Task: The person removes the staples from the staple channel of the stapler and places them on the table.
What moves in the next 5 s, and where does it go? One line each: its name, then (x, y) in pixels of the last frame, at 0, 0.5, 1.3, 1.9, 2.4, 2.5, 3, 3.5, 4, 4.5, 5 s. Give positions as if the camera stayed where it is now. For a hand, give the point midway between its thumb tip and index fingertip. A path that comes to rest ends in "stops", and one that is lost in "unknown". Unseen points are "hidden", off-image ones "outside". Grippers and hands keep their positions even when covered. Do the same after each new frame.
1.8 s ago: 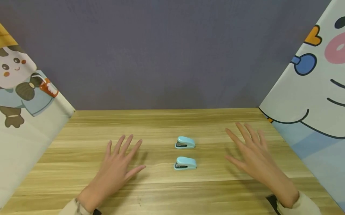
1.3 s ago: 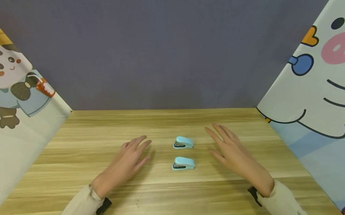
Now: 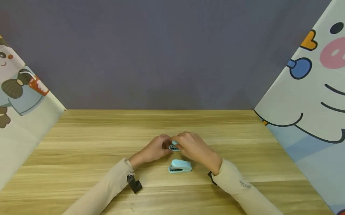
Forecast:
light blue mini stapler: (176, 146) (174, 147) (173, 148) (175, 148) (179, 146) (180, 146) (182, 146) (184, 146) (187, 146) stops
right hand: (175, 145) (174, 146) (176, 145) (178, 144) (182, 141) (183, 140) (188, 139) (196, 138) (202, 140) stops

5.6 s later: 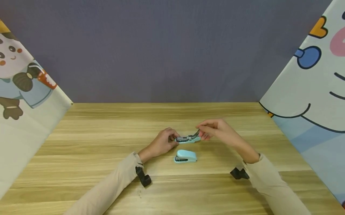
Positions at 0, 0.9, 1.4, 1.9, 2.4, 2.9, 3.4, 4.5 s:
light blue mini stapler: (191, 138) (184, 139) (183, 138) (184, 138) (182, 139) (182, 139) (183, 139) (192, 137)
silver strip of staples: (182, 139) (182, 139) (182, 139) (182, 139) (180, 138) (181, 138) (181, 137) (199, 131)
right hand: (200, 128) (187, 137) (187, 137) (185, 137) (183, 138) (184, 139) (185, 137) (203, 133)

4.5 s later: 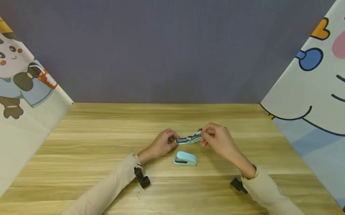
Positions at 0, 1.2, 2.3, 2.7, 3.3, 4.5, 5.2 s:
silver strip of staples: (198, 133) (219, 131) (223, 137) stops
left hand: (180, 144) (180, 143) (180, 142) (180, 143) (181, 141) (179, 163) (180, 163)
right hand: (203, 134) (224, 131) (228, 138) (229, 140) (230, 137) (181, 157) (184, 156)

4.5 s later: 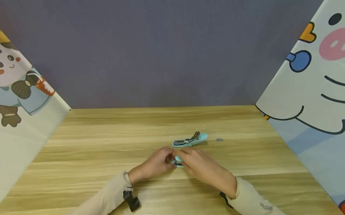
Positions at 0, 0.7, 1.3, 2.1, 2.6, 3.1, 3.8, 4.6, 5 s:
light blue mini stapler: (179, 161) (180, 162) (178, 162) (181, 160) (183, 160) (186, 161) (188, 160) (192, 160) (193, 160)
right hand: (179, 159) (181, 158) (180, 160) (183, 158) (184, 153) (191, 154) (199, 155) (208, 156) (209, 156)

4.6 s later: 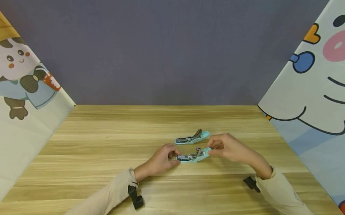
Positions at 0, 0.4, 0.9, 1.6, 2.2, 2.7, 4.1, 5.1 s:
light blue mini stapler: (194, 157) (195, 157) (195, 157) (196, 156) (195, 156) (185, 156) (193, 154) (184, 156)
right hand: (210, 153) (211, 154) (213, 155) (213, 154) (204, 146) (185, 156) stops

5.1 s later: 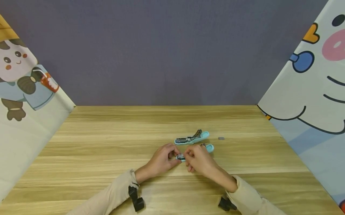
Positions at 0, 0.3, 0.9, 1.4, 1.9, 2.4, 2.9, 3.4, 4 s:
light blue mini stapler: (184, 157) (183, 157) (184, 157) (186, 157) (192, 156) (196, 155) stops
silver strip of staples: (182, 156) (181, 156) (182, 156) (185, 150) (193, 149) (212, 148) (222, 147) (226, 150) (226, 152)
right hand: (186, 159) (186, 159) (187, 158) (191, 153) (198, 152) (218, 150) (228, 149) (230, 153) (232, 154)

